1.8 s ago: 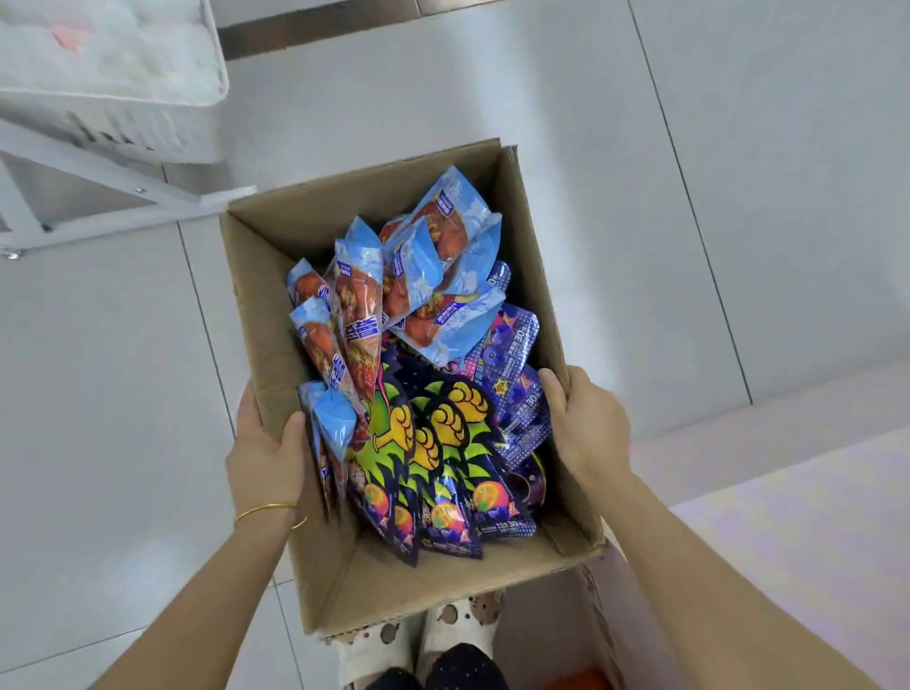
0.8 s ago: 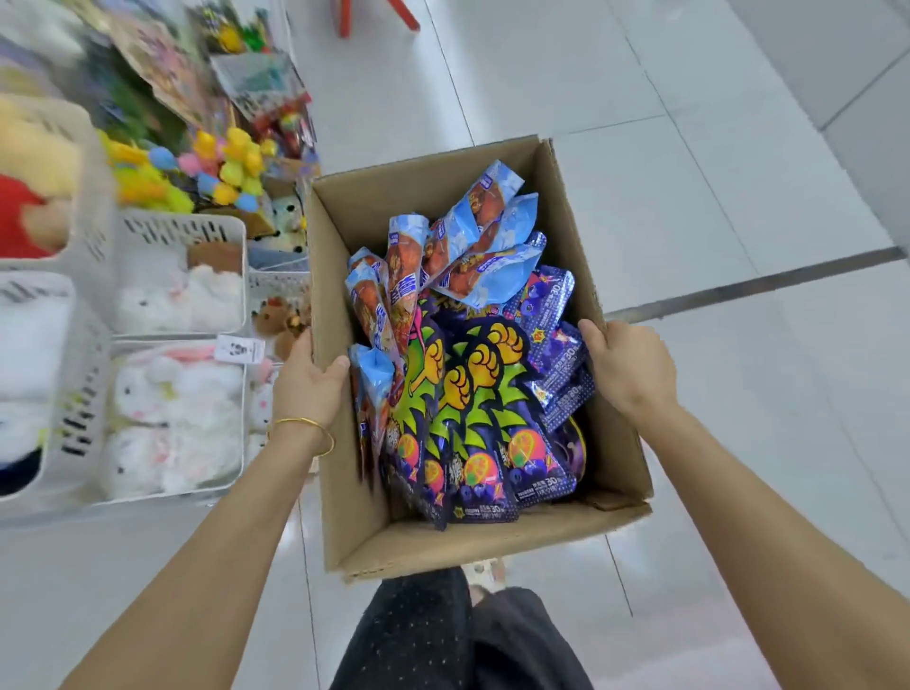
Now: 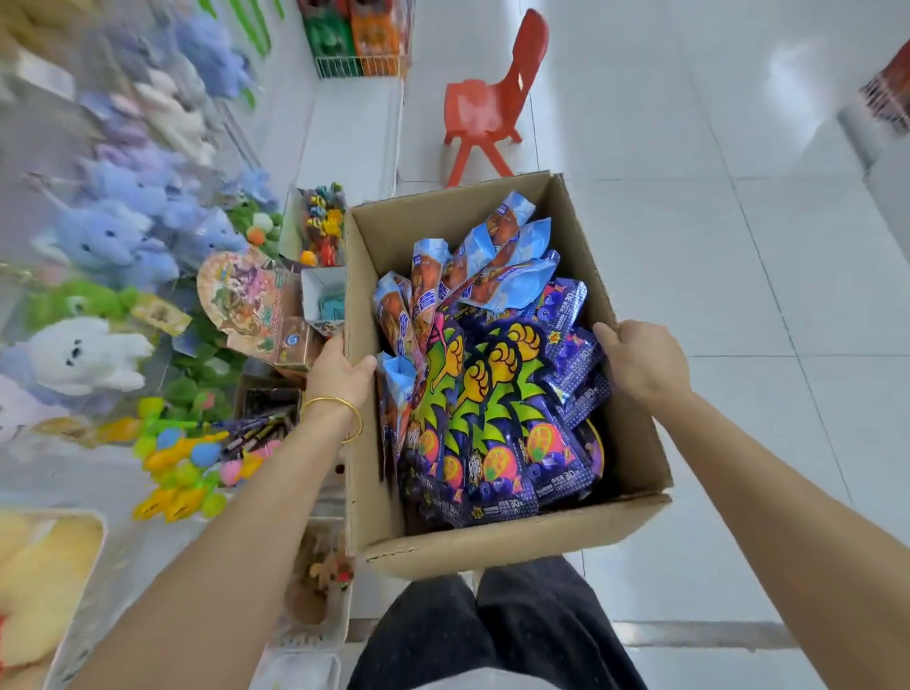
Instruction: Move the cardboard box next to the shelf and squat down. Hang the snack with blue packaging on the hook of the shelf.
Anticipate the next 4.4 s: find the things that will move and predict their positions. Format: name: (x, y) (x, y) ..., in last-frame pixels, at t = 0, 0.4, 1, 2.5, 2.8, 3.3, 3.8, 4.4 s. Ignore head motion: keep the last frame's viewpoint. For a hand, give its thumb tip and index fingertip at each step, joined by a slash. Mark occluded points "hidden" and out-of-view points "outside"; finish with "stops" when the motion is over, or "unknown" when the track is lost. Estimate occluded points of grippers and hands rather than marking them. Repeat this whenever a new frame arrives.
open cardboard box of snacks: (491, 377) (451, 154) (423, 14) (349, 91) stops
left hand: (370, 354)/(349, 333) (356, 133)/(341, 133) outside (309, 68)/(304, 67) (317, 33)/(307, 34) (322, 43)/(313, 51) (326, 48)/(314, 59) (323, 51)/(313, 56)
right hand: (601, 317)/(615, 361) (527, 80)/(542, 102) outside (372, 68)/(374, 65) (343, 14)/(349, 20) (331, 40)/(326, 41) (332, 58)/(322, 56) (340, 62)/(332, 63)

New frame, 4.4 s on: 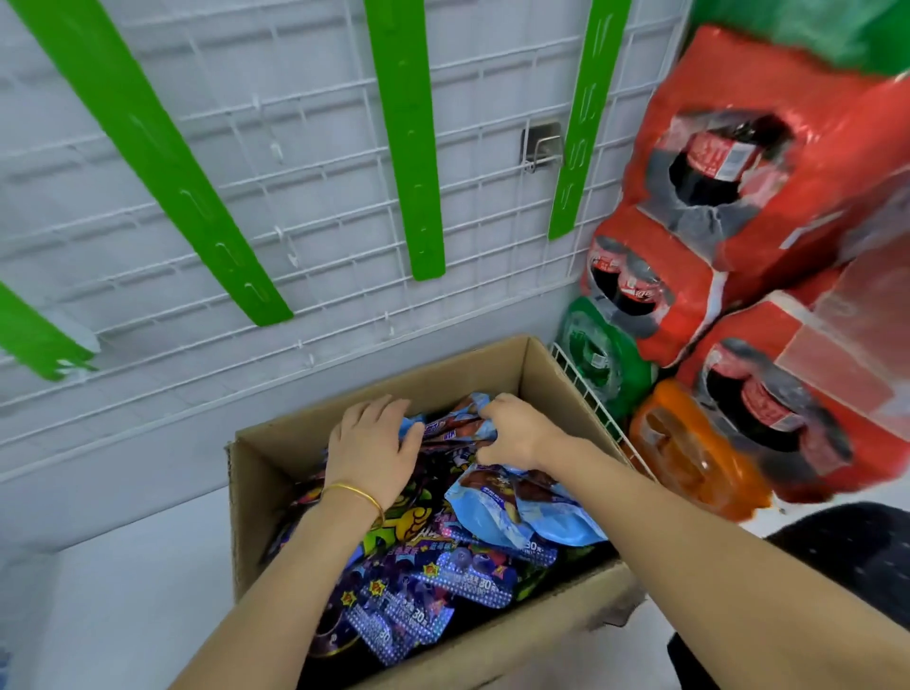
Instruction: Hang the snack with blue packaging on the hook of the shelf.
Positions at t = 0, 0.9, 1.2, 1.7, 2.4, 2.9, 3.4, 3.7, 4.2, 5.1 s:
blue and red snack pouch: (455, 423) (493, 413) (489, 386) (653, 212) (758, 187) (765, 196) (728, 229) (705, 240) (668, 246) (631, 237)
left hand: (418, 420)/(407, 395) (423, 365)/(428, 378) (423, 348)/(419, 327) (533, 224)/(529, 210) (597, 108)/(570, 81) (631, 114)/(597, 120) (624, 160)/(607, 193) (633, 146)/(586, 199) (574, 211)/(577, 217) (465, 357)/(473, 352)
right hand: (475, 455)/(483, 423) (532, 404)/(511, 381) (502, 326)/(502, 284) (574, 217)/(562, 224) (635, 209)/(628, 212) (629, 215)/(625, 219) (623, 215)/(615, 236) (611, 224)/(609, 245) (604, 241)/(612, 260) (511, 438)/(515, 430)

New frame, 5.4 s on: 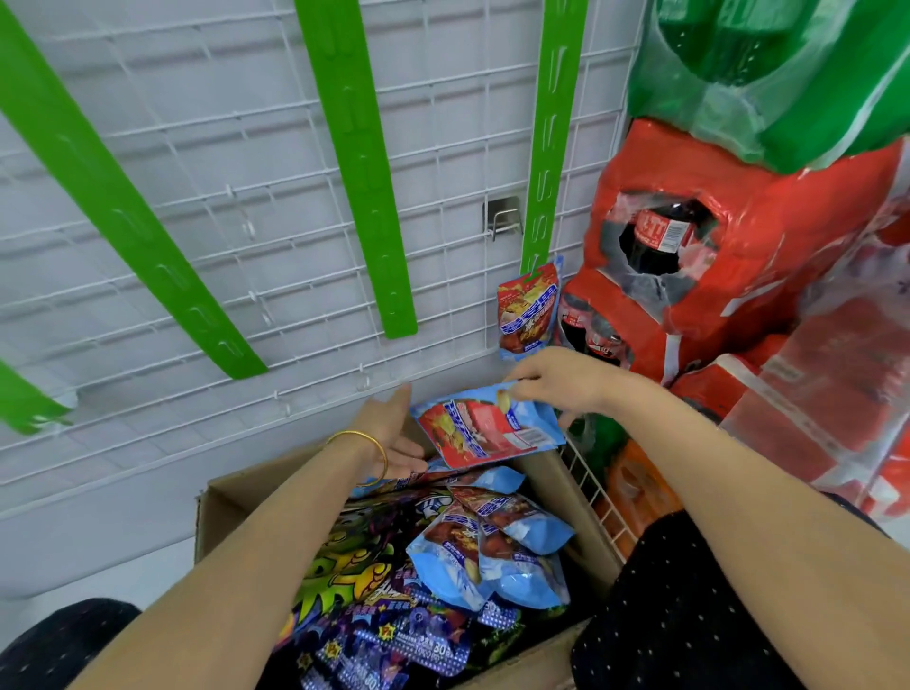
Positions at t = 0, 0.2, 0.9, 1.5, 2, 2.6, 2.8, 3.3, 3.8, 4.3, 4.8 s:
blue and red snack pouch: (488, 427) (479, 417) (627, 269) (683, 226) (647, 267) (608, 278) (594, 287) stops
blue and red snack pouch: hidden (429, 465) (429, 465) (429, 465) (429, 465) (429, 465) (429, 465) (423, 463) (482, 380) (538, 321) (500, 302)
left hand: (411, 385)/(412, 422) (434, 392)/(436, 405) (520, 209)/(497, 182) (561, 207)/(553, 196) (548, 238)/(551, 240) (504, 284)/(502, 257) (447, 410)/(451, 403) (386, 449)/(391, 456) (444, 357)/(443, 339) (513, 272)/(523, 264) (488, 276)/(497, 260)
right hand: (507, 386)/(521, 395) (485, 417)/(472, 408) (567, 268)/(569, 273) (591, 233)/(618, 251) (580, 257)/(593, 266) (567, 317)/(578, 311) (524, 381)/(538, 380) (488, 389)/(491, 372) (494, 351)/(490, 362) (545, 267)/(538, 264) (530, 310)/(502, 283)

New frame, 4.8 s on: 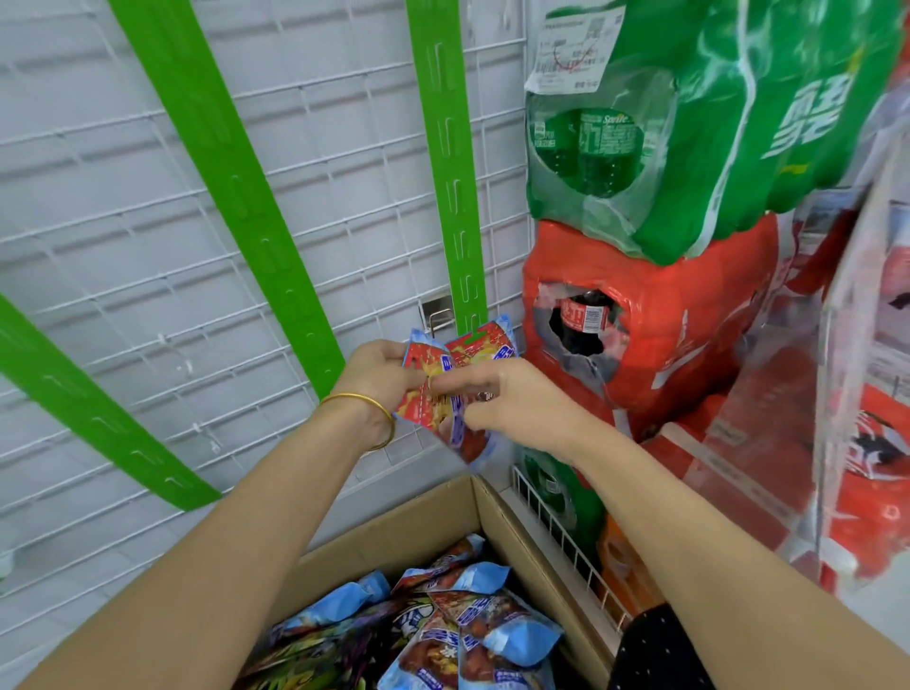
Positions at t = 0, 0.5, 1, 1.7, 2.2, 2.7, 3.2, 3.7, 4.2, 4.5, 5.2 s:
blue and red snack pouch: (444, 398) (494, 397) (497, 356) (497, 378) (489, 366) (483, 352) stops
blue and red snack pouch: (508, 626) (508, 626) (508, 626) (508, 626) (508, 626) (508, 626) (508, 626) (508, 626) (508, 626) (513, 627) (462, 578)
left hand: (426, 378)/(430, 363) (463, 281)/(436, 270) (483, 267)/(468, 290) (475, 287)/(470, 302) (445, 328)/(460, 304) (419, 397)/(414, 359) (479, 412)/(469, 359) (458, 445)/(438, 400) (494, 627)/(489, 620) (511, 645)/(502, 605) (413, 551)/(431, 527)
right hand: (466, 409)/(437, 385) (497, 322)/(497, 335) (511, 286)/(512, 305) (515, 306)/(526, 322) (525, 328)/(524, 337) (533, 388)/(521, 394) (498, 416)/(504, 366) (508, 426)/(506, 394) (478, 460)/(476, 429) (475, 466)/(476, 440) (483, 486)/(528, 492)

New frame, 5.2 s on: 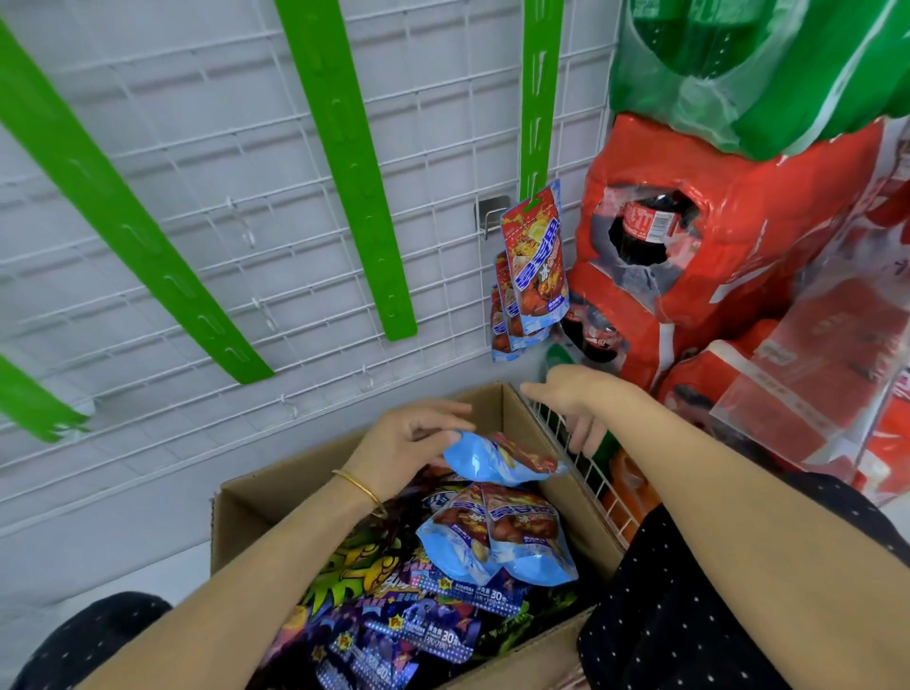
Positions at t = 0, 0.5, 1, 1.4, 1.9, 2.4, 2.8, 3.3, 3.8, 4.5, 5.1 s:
blue and red snack pouch: (500, 458) (491, 350) (538, 308) (587, 243) (583, 178) (572, 205) (566, 203) (552, 230) stops
blue and red snack pouch: (493, 472) (493, 472) (493, 472) (493, 472) (493, 472) (493, 472) (493, 472) (493, 472) (493, 472) (497, 474) (486, 441)
left hand: (456, 432)/(475, 412) (423, 410)/(460, 355) (515, 265)/(509, 264) (553, 98)/(530, 132) (556, 100)/(549, 126) (542, 118)/(544, 137) (537, 122)/(537, 140) (468, 310)/(467, 291) (502, 476)/(480, 463) (505, 468)/(487, 437) (460, 425)/(473, 428)
right hand: (522, 386)/(561, 399) (529, 319)/(521, 311) (552, 259)/(558, 245) (586, 193)/(605, 163) (583, 123)/(587, 113) (571, 160)/(573, 147) (577, 184)/(582, 160) (505, 369)/(517, 363) (502, 389)/(509, 378) (499, 379)/(517, 392) (505, 369)/(526, 378)

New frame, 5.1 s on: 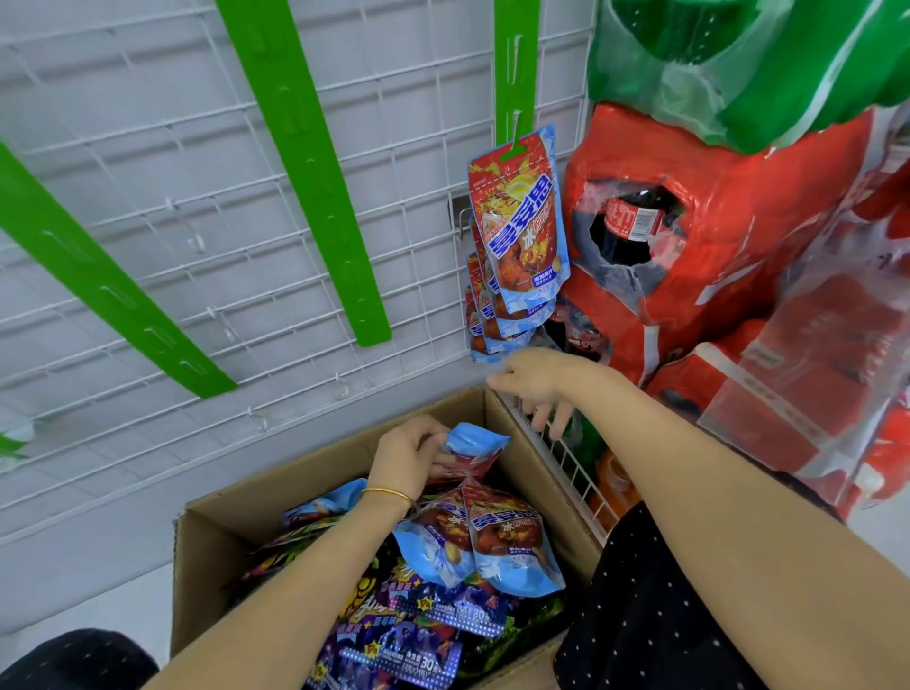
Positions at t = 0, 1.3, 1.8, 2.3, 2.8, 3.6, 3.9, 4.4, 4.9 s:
blue and red snack pouch: (466, 451) (533, 160) (562, 101) (549, 130) (535, 149) stops
blue and red snack pouch: (510, 539) (510, 539) (510, 539) (510, 539) (510, 539) (517, 523) (491, 468) (484, 308) (567, 71)
left hand: (439, 435)/(452, 439) (481, 83)/(476, 69) outside/(497, 52) (502, 45)/(504, 64) (440, 241)/(437, 207) (494, 484)/(474, 478) (481, 434)/(489, 419) (459, 293)/(467, 269) outside
right hand: (484, 376)/(507, 383) (560, 127)/(565, 123) (568, 63)/(556, 14) (557, 117)/(541, 69) (541, 269)/(524, 234) (492, 321)/(492, 322) (486, 320)/(496, 325) (505, 261)/(514, 231) (572, 58)/(572, 29)

